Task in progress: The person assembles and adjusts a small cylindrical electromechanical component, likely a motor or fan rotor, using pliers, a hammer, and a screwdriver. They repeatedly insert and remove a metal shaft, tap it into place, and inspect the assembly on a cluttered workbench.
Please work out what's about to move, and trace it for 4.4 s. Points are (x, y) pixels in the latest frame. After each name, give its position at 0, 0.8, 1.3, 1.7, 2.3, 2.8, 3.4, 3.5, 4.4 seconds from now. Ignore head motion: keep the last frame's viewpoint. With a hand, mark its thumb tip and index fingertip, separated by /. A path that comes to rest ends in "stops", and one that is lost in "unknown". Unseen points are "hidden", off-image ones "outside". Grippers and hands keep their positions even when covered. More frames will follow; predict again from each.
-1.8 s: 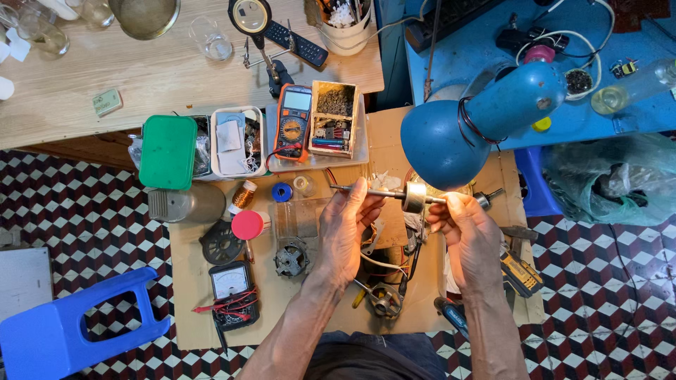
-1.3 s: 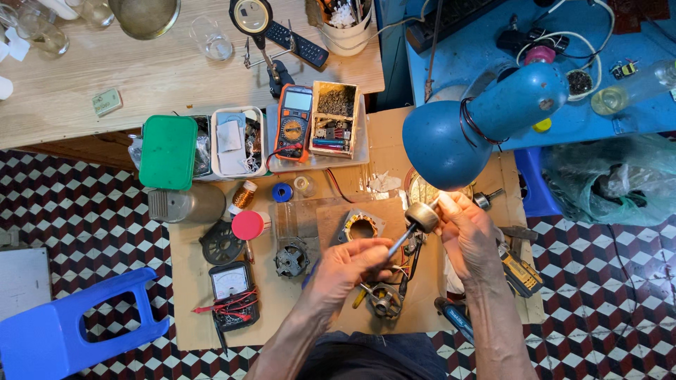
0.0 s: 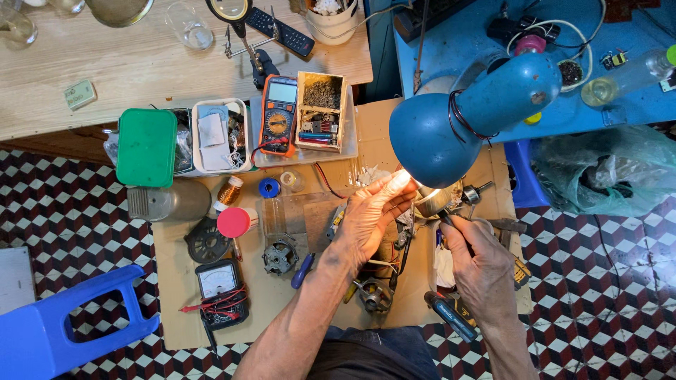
metal rotor with shaft: (430, 204) (421, 201) (417, 199) (420, 201) (422, 203) (419, 205) (365, 205) (347, 211) (324, 197)
green plastic lid: (147, 148) (147, 148) (147, 148) (147, 148) (147, 148) (147, 148) (147, 148) (147, 148) (161, 147)
left hand: (397, 182)/(408, 179) (389, 181)/(397, 173) (385, 179)/(394, 171) (386, 182)/(392, 174) (389, 182)/(396, 174) (385, 184)/(389, 173) (327, 202)/(330, 195) (303, 210)/(307, 201) (120, 122)/(113, 115)
right hand: (447, 232)/(444, 221) (437, 230)/(441, 229) (436, 229)/(434, 228) (439, 231)/(442, 224) (443, 236)/(445, 228) (443, 238)/(445, 232) (398, 221)/(397, 217) (382, 228)/(381, 221) (328, 221)/(327, 222)

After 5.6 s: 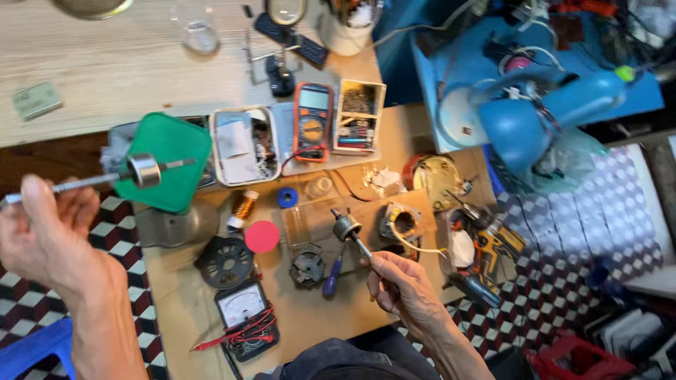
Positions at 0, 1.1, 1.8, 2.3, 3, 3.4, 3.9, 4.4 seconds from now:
metal rotor with shaft: (346, 228) (456, 237) stops
metal rotor with shaft: (144, 170) (461, 227) (473, 219) (457, 230) (461, 229) (452, 221) (437, 223) (438, 220)
metal rotor with shaft: (466, 187) (466, 187) (466, 187) (457, 189) (540, 164) (478, 219) (456, 217) (456, 215)
left hand: (42, 192)/(54, 199) (419, 247)/(416, 248) (490, 219)/(461, 203) (469, 228)/(452, 219) (467, 229)/(452, 224) (454, 220)/(452, 216) (442, 223)/(432, 215) (446, 222)/(431, 210)
right hand: (384, 259)/(372, 268) (505, 217)/(485, 220) (511, 201)/(484, 195) (450, 176)/(450, 186) (538, 155)/(535, 158) (483, 215)/(465, 213) (462, 215)/(442, 208) (464, 211)/(444, 199)

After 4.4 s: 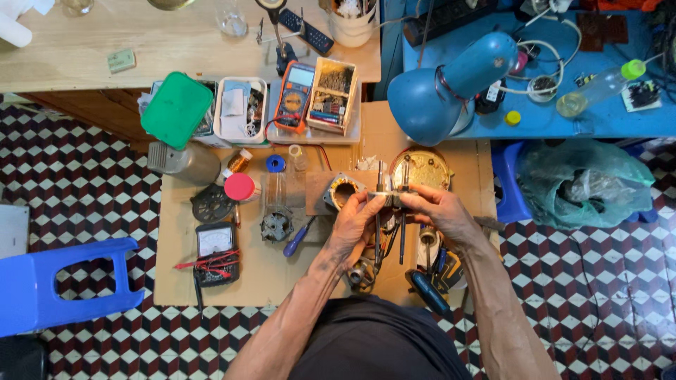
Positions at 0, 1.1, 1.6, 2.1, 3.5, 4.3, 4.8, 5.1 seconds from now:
metal rotor with shaft: (379, 198) (359, 191) (362, 196) (368, 203) (385, 197) (380, 187) (290, 208) (275, 196)
metal rotor with shaft: (402, 199) (386, 188) (389, 194) (394, 201) (413, 196) (418, 180) (430, 194) (424, 211)
left hand: (379, 199)/(381, 191) (358, 195)/(358, 184) (362, 201)/(361, 188) (367, 207)/(366, 195) (385, 197)/(385, 188) (380, 184)/(379, 181) (288, 204)/(287, 201) (286, 195)/(271, 179)
right hand: (407, 195)/(403, 186) (387, 190)/(380, 175) (389, 198)/(380, 183) (395, 204)/(389, 191) (410, 205)/(418, 181) (433, 178)/(420, 167) (444, 190)/(430, 181) (438, 207)/(425, 199)

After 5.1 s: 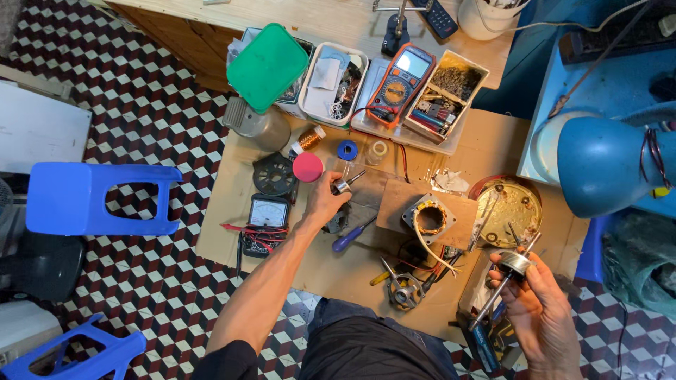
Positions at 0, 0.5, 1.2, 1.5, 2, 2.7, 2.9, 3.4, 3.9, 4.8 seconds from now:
metal rotor with shaft: (341, 186) (353, 183) stops
metal rotor with shaft: (513, 263) (509, 275) (489, 271) (479, 278) (467, 282) (401, 247) (399, 243) (413, 245) (437, 259) (446, 267)
left hand: (355, 190)/(343, 168) (362, 190)/(359, 167) (482, 303)/(482, 250) (485, 298)/(492, 261) (468, 299)/(483, 266) (403, 265)/(404, 229) (403, 260)/(400, 225) (417, 262)/(417, 227) (439, 280)/(443, 243) (446, 287)/(441, 253)
right hand: (536, 268)/(516, 249) (531, 288)/(516, 263) (492, 289)/(501, 263) (499, 296)/(498, 271) (487, 294)/(484, 284) (477, 239)/(479, 227) (460, 226)/(462, 219) (492, 243)/(485, 232) (457, 266)/(450, 257) (482, 269)/(468, 258)

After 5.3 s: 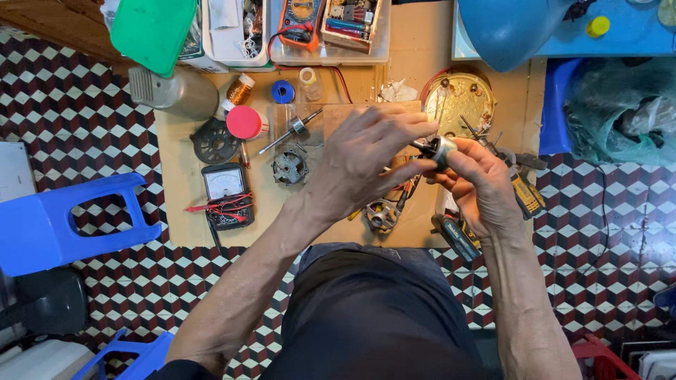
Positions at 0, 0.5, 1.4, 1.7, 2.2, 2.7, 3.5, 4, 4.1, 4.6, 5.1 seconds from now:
metal rotor with shaft: (440, 153) (424, 163) (420, 168) (414, 165) (401, 153) (388, 147) (369, 156) (364, 158) (363, 161) (350, 159) (343, 166)
left hand: (416, 173)/(420, 133) (410, 182)/(414, 149) (410, 175)/(419, 149) (397, 163)/(408, 151) (377, 151)/(390, 142) (368, 147)/(384, 144) (350, 151)/(362, 144) (345, 150)/(356, 144) (344, 153)/(355, 147) (345, 163)/(344, 137) (355, 180)/(336, 151)
right hand: (459, 157)/(447, 142) (444, 163)/(427, 153) (441, 168)/(420, 160) (434, 170)/(411, 153) (411, 176)/(418, 147) (395, 165)/(411, 136) (385, 170)/(372, 183) (378, 176)/(366, 178) (374, 181)/(370, 186) (356, 183)/(352, 181) (462, 162)/(447, 158)

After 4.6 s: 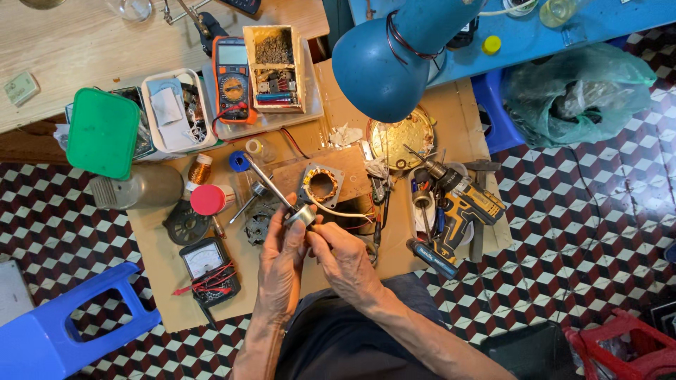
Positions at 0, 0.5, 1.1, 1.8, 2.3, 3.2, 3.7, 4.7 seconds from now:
metal rotor with shaft: (301, 218) (299, 224) (322, 217) (326, 218) (192, 258) (276, 248) (332, 264) (409, 270)
yellow and black cordless drill: (466, 204) (466, 204) (466, 204) (466, 204) (466, 204) (465, 204) (505, 183) (464, 102)
left hand: (296, 225)/(294, 198) (313, 235)/(291, 211) (328, 232)/(319, 199) (338, 231)/(322, 205) (173, 266)/(190, 253) (257, 247)/(276, 243) (318, 269)/(331, 259) (400, 274)/(406, 268)
right hand: (311, 240)/(308, 239) (409, 193)/(397, 190) (343, 214)/(332, 203) (345, 210)/(337, 203) (428, 205)/(414, 211) (440, 212)/(466, 214) (477, 212)/(480, 211) (461, 166)/(458, 163)

